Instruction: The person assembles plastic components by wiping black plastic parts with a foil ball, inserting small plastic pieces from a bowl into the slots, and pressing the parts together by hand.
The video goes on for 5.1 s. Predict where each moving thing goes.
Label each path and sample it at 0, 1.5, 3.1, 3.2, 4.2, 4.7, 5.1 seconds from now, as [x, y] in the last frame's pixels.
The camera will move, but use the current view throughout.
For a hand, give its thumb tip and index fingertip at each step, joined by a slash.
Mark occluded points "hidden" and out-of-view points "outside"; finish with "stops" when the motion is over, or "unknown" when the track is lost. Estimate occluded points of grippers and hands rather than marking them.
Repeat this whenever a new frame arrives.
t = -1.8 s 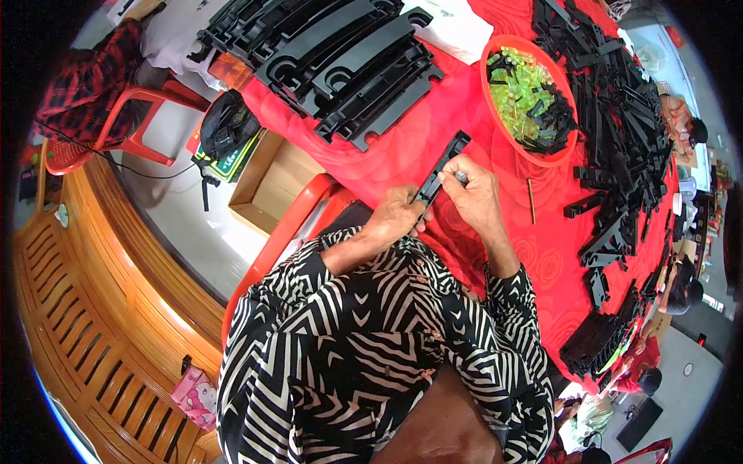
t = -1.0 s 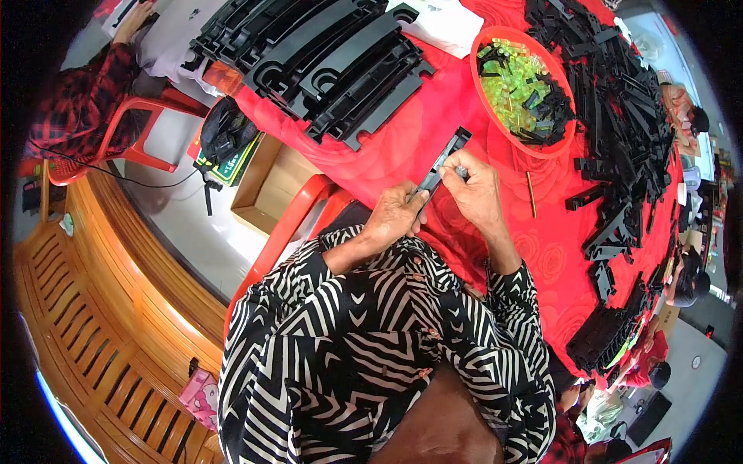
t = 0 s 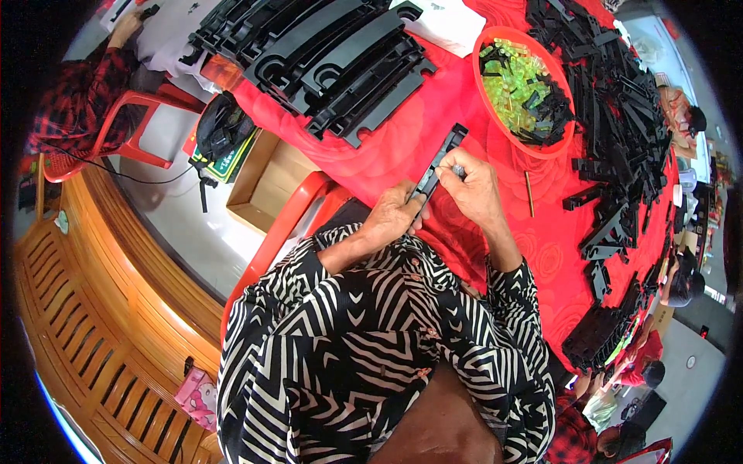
long black plastic slotted part: [434, 171] [444, 174] [461, 187] [460, 191] [461, 203] stops
small silver foil ball: [459, 171] [471, 171] [496, 141] [493, 139] [493, 163] stops
left hand: [424, 195]/[425, 200] [431, 195]/[427, 205] [439, 208]/[434, 216] [439, 210]/[435, 218] [440, 218]/[431, 229] [440, 214]/[429, 219] [442, 216]/[434, 220]
right hand: [441, 170]/[446, 174] [455, 169]/[458, 171] [524, 139]/[511, 131] [528, 137]/[508, 128] [511, 145]/[498, 149] [518, 147]/[506, 150] [519, 144]/[505, 149]

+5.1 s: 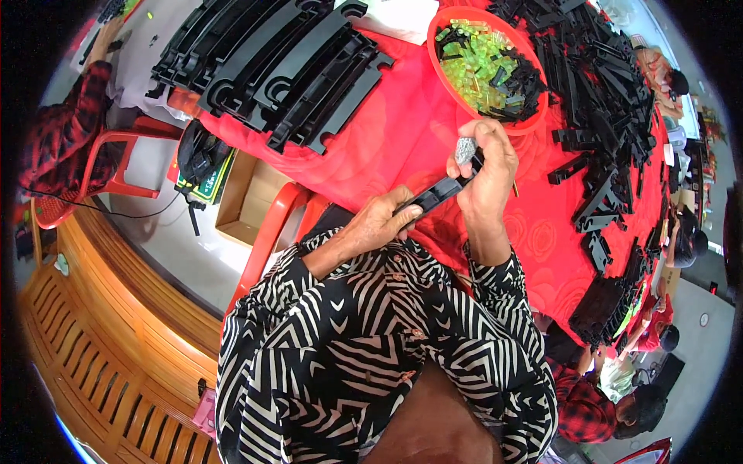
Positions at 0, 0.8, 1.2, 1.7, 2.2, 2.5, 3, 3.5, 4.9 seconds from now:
long black plastic slotted part: [439, 193] [448, 191] [455, 190] [450, 191] [447, 193] [449, 185] [445, 192] [439, 195] [418, 198]
small silver foil ball: [464, 150] [473, 150] [483, 149] [477, 151] [473, 155] [471, 145] [472, 150] [469, 153] [431, 166]
left hand: [419, 209]/[412, 214] [427, 206]/[419, 207] [436, 204]/[428, 199] [438, 202]/[422, 215] [439, 197]/[425, 218] [441, 192]/[433, 211] [430, 206]/[428, 214] [429, 205]/[422, 214] [415, 202]/[416, 213]
right hand: [484, 124]/[470, 131] [493, 130]/[479, 133] [505, 129]/[491, 132] [494, 132]/[484, 137] [487, 136]/[480, 139] [486, 128]/[476, 131] [486, 131]/[475, 134] [483, 135]/[473, 139] [438, 144]/[431, 150]

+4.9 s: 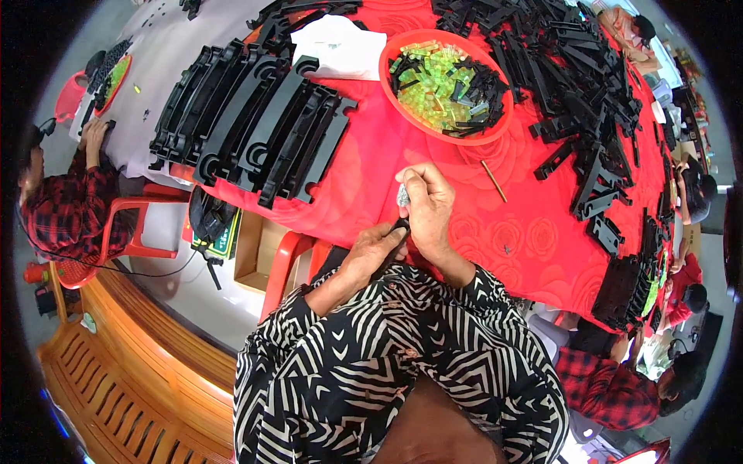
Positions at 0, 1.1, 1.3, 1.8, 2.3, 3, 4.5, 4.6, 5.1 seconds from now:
long black plastic slotted part: [402, 226] [398, 223] [398, 219] [399, 216] [391, 231] [389, 238] [388, 240] [397, 233] [420, 227]
thin brass rod: [493, 181] [493, 181] [489, 174] [489, 176] [458, 196] [397, 229] [389, 236] [428, 220] hidden
small silver foil ball: [404, 195] [436, 160] [440, 162] [450, 167] [459, 171] [415, 200] [412, 206] [463, 197] [468, 201]
left hand: [402, 230]/[406, 240] [389, 234]/[395, 240] [388, 244]/[396, 236] [388, 245]/[391, 234] [376, 252]/[373, 260] [380, 252]/[376, 268] [383, 252]/[375, 262] [384, 251]/[379, 263] [399, 249]/[401, 251]
right hand: [407, 173]/[401, 179] [440, 165]/[435, 152] [486, 177]/[492, 167] [491, 181]/[495, 177] [472, 164]/[463, 152] [423, 187]/[413, 176] [427, 188]/[415, 187] [476, 179]/[466, 174] [485, 186]/[471, 183]

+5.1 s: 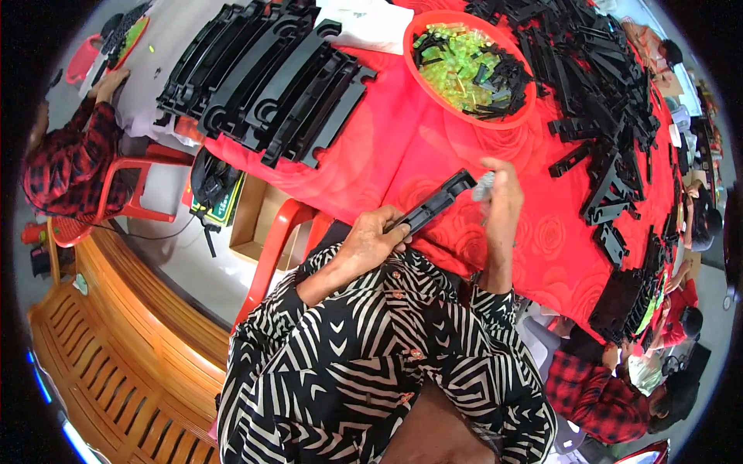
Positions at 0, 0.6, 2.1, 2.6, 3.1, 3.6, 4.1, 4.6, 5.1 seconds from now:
long black plastic slotted part: [431, 206] [442, 202] [392, 181] [392, 184] [433, 179] [240, 83] [208, 53] [214, 59] [214, 59]
thin brass rod: hidden hidden hidden hidden hidden [472, 199] [464, 214] [470, 214] [506, 199]
small silver foil ball: [484, 186] hidden hidden hidden hidden [478, 167] [468, 183] [453, 184] hidden
left hand: [407, 227]/[408, 229] [415, 228]/[425, 218] [381, 183]/[378, 179] [373, 182]/[373, 181] [397, 198]/[391, 159] [226, 127]/[202, 114] [181, 79]/[176, 76] [237, 132]/[244, 119] [381, 181]/[386, 180]
right hand: [503, 172]/[489, 168] [484, 161]/[473, 160] [418, 197]/[454, 175] [414, 205]/[449, 180] [499, 161]/[495, 153] [504, 158]/[486, 149] [481, 170]/[475, 165] [464, 170]/[459, 164] [521, 160]/[525, 167]

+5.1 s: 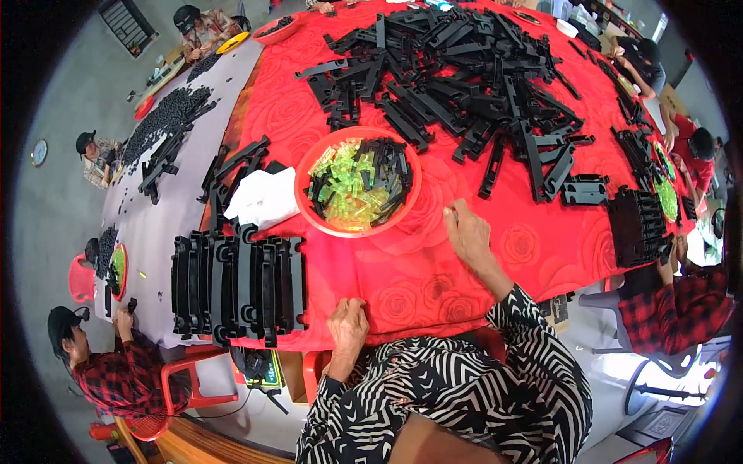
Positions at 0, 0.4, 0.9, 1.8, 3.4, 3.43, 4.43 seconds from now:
long black plastic slotted part: hidden hidden [427, 127] [324, 276] [332, 291] [332, 291] [340, 291]
thin brass rod: [439, 267] [453, 242] [469, 213] stops
left hand: [358, 307]/[360, 304] [357, 305]/[360, 303] [361, 306]/[363, 303] [353, 301]/[347, 293] [338, 322]/[338, 300] [337, 322]/[337, 301] [356, 311]/[348, 299]
right hand: [445, 213]/[454, 214] [431, 169]/[441, 161] [434, 142]/[438, 142] [375, 314]/[369, 303] [363, 187]/[361, 182] [364, 188]/[361, 183] [334, 285]/[340, 284]

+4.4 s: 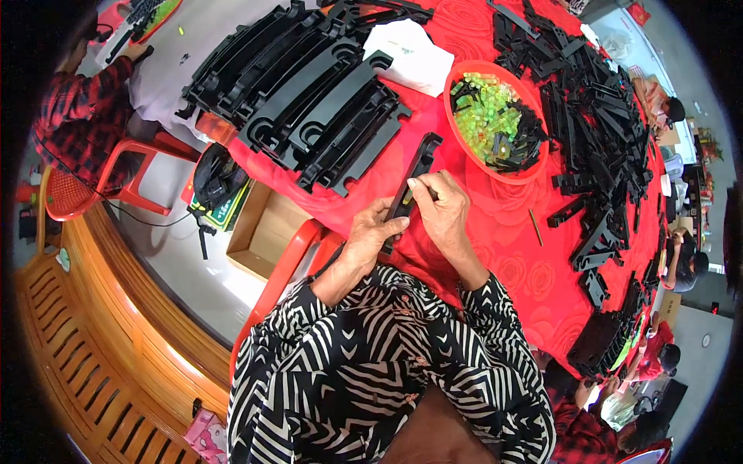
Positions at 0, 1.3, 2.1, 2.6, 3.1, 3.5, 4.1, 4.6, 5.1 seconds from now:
long black plastic slotted part: [410, 191] [416, 195] [412, 202] [421, 188] [422, 190] [419, 193] [431, 202] stops
left hand: [406, 220]/[404, 203] [413, 227]/[411, 208] [414, 232]/[411, 212] [419, 233]/[415, 209] [420, 236]/[414, 210] [418, 236]/[408, 211] [424, 244]/[417, 215] [423, 242]/[416, 217] [420, 242]/[412, 219]
right hand: [415, 182]/[420, 186] [423, 192]/[426, 187] [421, 204]/[426, 189] [429, 189]/[427, 187] [427, 196]/[426, 196] [424, 198]/[421, 197] [431, 202]/[412, 194] [432, 199]/[424, 187] [427, 208]/[422, 193]

